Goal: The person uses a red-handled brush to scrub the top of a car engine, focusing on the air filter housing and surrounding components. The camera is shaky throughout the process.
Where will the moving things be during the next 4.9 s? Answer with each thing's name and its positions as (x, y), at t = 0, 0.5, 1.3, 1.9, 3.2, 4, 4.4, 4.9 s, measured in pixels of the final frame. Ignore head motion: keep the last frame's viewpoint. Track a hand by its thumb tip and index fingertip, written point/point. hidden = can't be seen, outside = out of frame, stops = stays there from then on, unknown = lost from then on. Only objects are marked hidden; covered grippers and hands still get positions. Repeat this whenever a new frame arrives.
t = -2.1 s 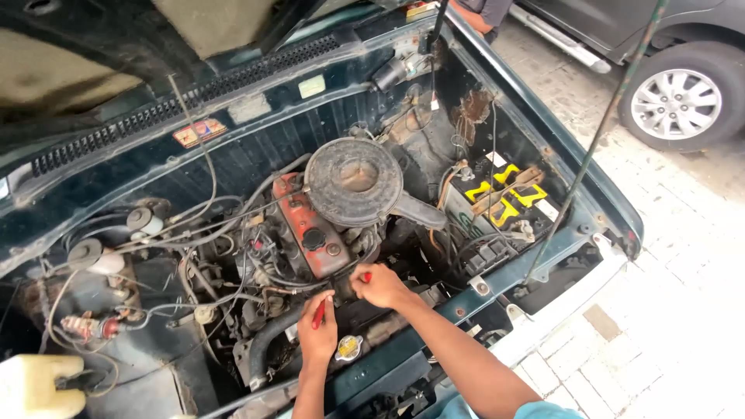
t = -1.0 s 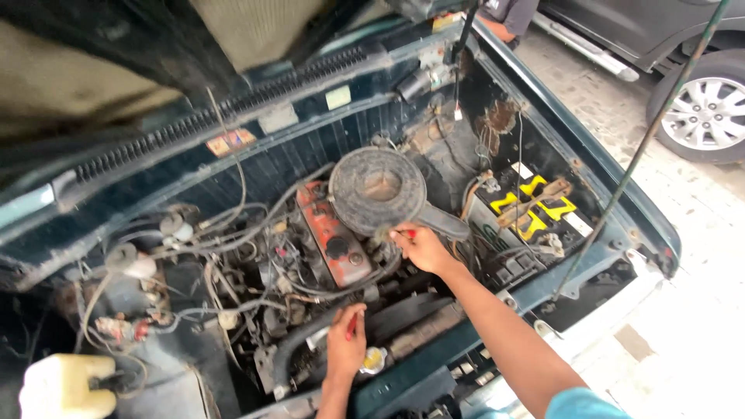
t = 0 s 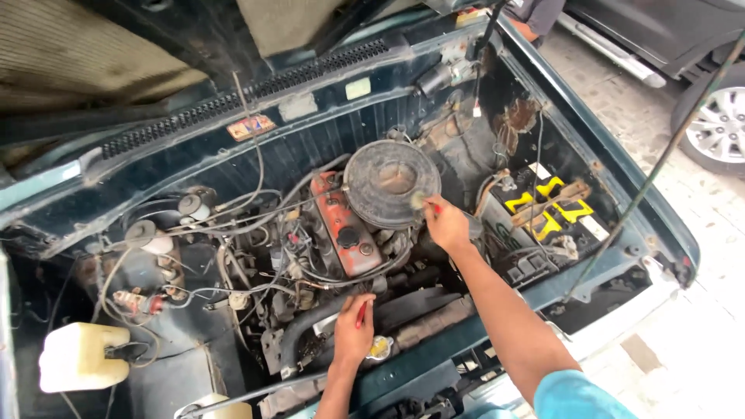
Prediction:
round pale-bristled brush with red-tipped handle: (427, 205) (431, 195) (420, 201) (421, 206) (427, 206) (419, 215) (431, 199) (446, 266)
flat black-bristled brush with red handle: (362, 311) (364, 311) (362, 311) (361, 311) (349, 320) (354, 315) (350, 296) (377, 206)
left hand: (368, 303)/(376, 299) (370, 303)/(376, 298) (370, 303)/(376, 299) (366, 303)/(372, 298) (353, 307)/(357, 298) (362, 304)/(366, 299) (360, 287)/(363, 280) (378, 209)/(380, 196)
right hand: (425, 205)/(424, 202) (435, 199)/(423, 204) (418, 205)/(414, 206) (418, 206)/(410, 201) (421, 209)/(417, 205) (416, 219)/(407, 215) (426, 201)/(421, 195) (445, 260)/(435, 267)

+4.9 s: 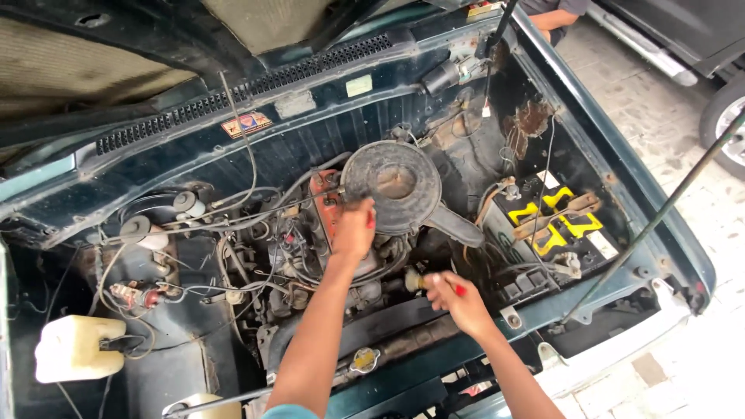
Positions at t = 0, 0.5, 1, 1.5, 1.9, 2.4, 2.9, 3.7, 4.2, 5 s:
round pale-bristled brush with red-tipped handle: (436, 284) (441, 303) (470, 262) (449, 251) (452, 247) (446, 246) (437, 249) (440, 247) (444, 228) (403, 212)
flat black-bristled brush with red handle: (369, 216) (383, 235) (358, 259) (360, 260) (377, 280) (378, 289) (370, 278) (385, 245) (344, 244) (342, 242)
left hand: (369, 219)/(373, 206) (400, 235)/(409, 237) (370, 253)/(378, 243) (372, 254)/(379, 246) (391, 275)/(402, 267) (391, 289)/(399, 292) (383, 276)/(389, 253) (372, 270)/(370, 244) (356, 250)/(356, 240) (359, 231)/(360, 238)
right hand: (435, 279)/(425, 284) (437, 303)/(427, 299) (470, 263)/(455, 262) (451, 254)/(440, 251) (450, 249)/(441, 247) (448, 246)/(436, 243) (431, 250)/(420, 251) (433, 249)/(427, 260) (442, 229)/(434, 226) (399, 223)/(395, 216)

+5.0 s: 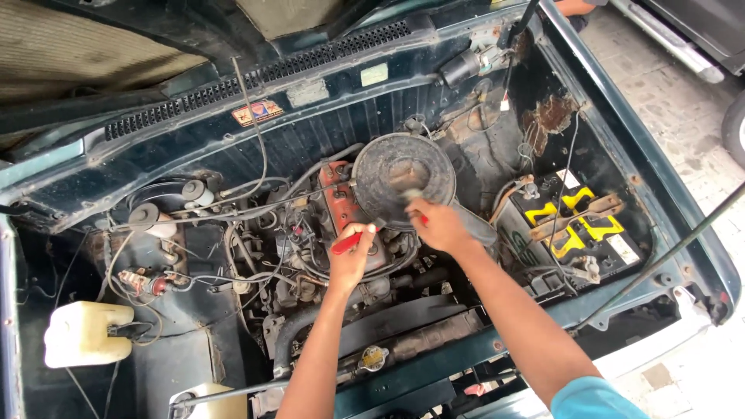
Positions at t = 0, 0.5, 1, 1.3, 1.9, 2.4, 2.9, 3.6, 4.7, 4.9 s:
round pale-bristled brush with red-tipped handle: (418, 209) (407, 189) (408, 175) (407, 180) (401, 156) (391, 159) (432, 187) (444, 239) (472, 222) (486, 226)
flat black-bristled brush with red handle: (355, 239) (343, 246) (353, 267) (354, 271) (346, 300) (344, 328) (348, 325) (371, 225) (396, 292) (398, 315)
left hand: (373, 228)/(373, 235) (353, 234)/(364, 237) (361, 256)/(366, 243) (363, 261)/(369, 249) (354, 290)/(360, 277) (348, 321)/(352, 307) (356, 317)/(359, 301) (378, 224)/(368, 207) (403, 288)/(402, 276) (406, 312)/(404, 301)
right hand: (413, 220)/(410, 213) (411, 195)/(421, 190) (404, 176)/(401, 180) (405, 182)/(398, 181) (403, 160)/(409, 159) (393, 160)/(398, 176) (432, 185)/(424, 191) (442, 244)/(436, 236) (473, 222)/(463, 218) (478, 228)/(492, 243)

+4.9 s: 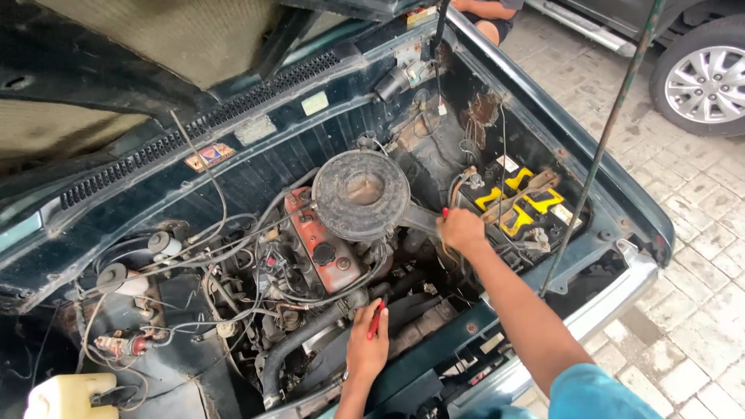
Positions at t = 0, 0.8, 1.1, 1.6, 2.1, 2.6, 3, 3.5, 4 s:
round pale-bristled brush with red-tipped handle: (445, 216) (454, 210) (427, 266) (379, 280) (395, 278) (385, 278) (389, 281) (387, 273) (383, 283)
flat black-bristled brush with red handle: (377, 317) (381, 315) (352, 317) (315, 335) (324, 335) (325, 333) (326, 334) (324, 332) (324, 316)
left hand: (383, 311)/(381, 302) (388, 309)/(387, 298) (353, 308)/(352, 295) (319, 323)/(317, 318) (329, 325)/(327, 312) (330, 325)/(326, 314) (330, 325)/(328, 313) (329, 323)/(326, 311) (327, 308)/(324, 299)
right hand: (437, 220)/(454, 231) (449, 211)/(462, 226) (424, 275)/(439, 281) (372, 283)/(376, 296) (395, 282)/(405, 287) (386, 278)/(381, 278) (386, 279)/(391, 288) (382, 274)/(379, 272) (381, 287)/(372, 281)

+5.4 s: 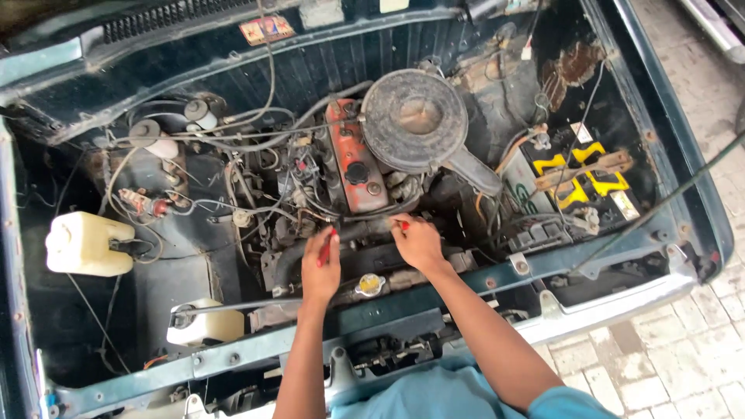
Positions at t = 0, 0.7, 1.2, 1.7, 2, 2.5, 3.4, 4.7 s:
round pale-bristled brush with red-tipped handle: (398, 223) (417, 197) (390, 195) (368, 196) (402, 192) (379, 228) (395, 214) (397, 212)
flat black-bristled brush with red handle: (327, 244) (339, 243) (338, 244) (338, 244) (339, 242) (337, 241) (342, 240) (338, 245)
right hand: (394, 227)/(391, 224) (410, 202)/(415, 213) (383, 203)/(389, 211) (361, 206)/(365, 214) (397, 195)/(412, 203) (376, 233)/(373, 231) (391, 213)/(390, 216) (400, 213)/(391, 221)

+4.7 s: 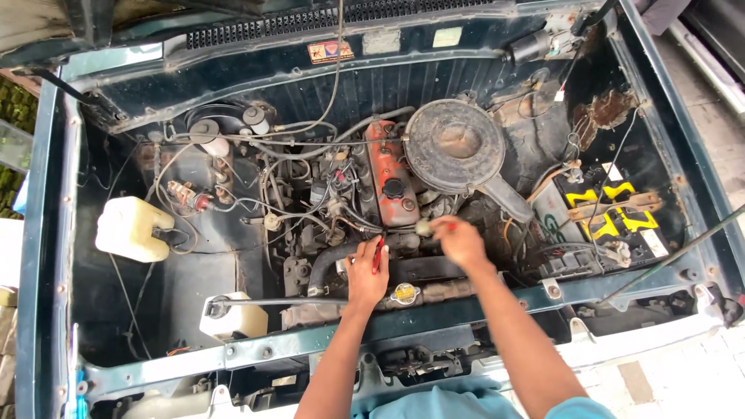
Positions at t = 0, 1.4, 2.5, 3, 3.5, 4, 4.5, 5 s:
round pale-bristled brush with red-tipped handle: (438, 227) (438, 214) (394, 216) (463, 221) (444, 263) stops
flat black-bristled brush with red handle: (378, 253) (380, 255) (379, 255) (375, 246) (408, 232) (385, 207) (391, 201) (399, 219)
left hand: (385, 250)/(380, 240) (388, 251)/(384, 242) (387, 251)/(382, 242) (382, 242)/(377, 233) (424, 228)/(423, 228) (393, 203)/(390, 202) (397, 198)/(397, 191) (395, 221)/(396, 210)
right hand: (441, 229)/(431, 235) (436, 212)/(445, 223) (387, 219)/(388, 226) (460, 226)/(452, 225) (437, 268)/(433, 263) stops

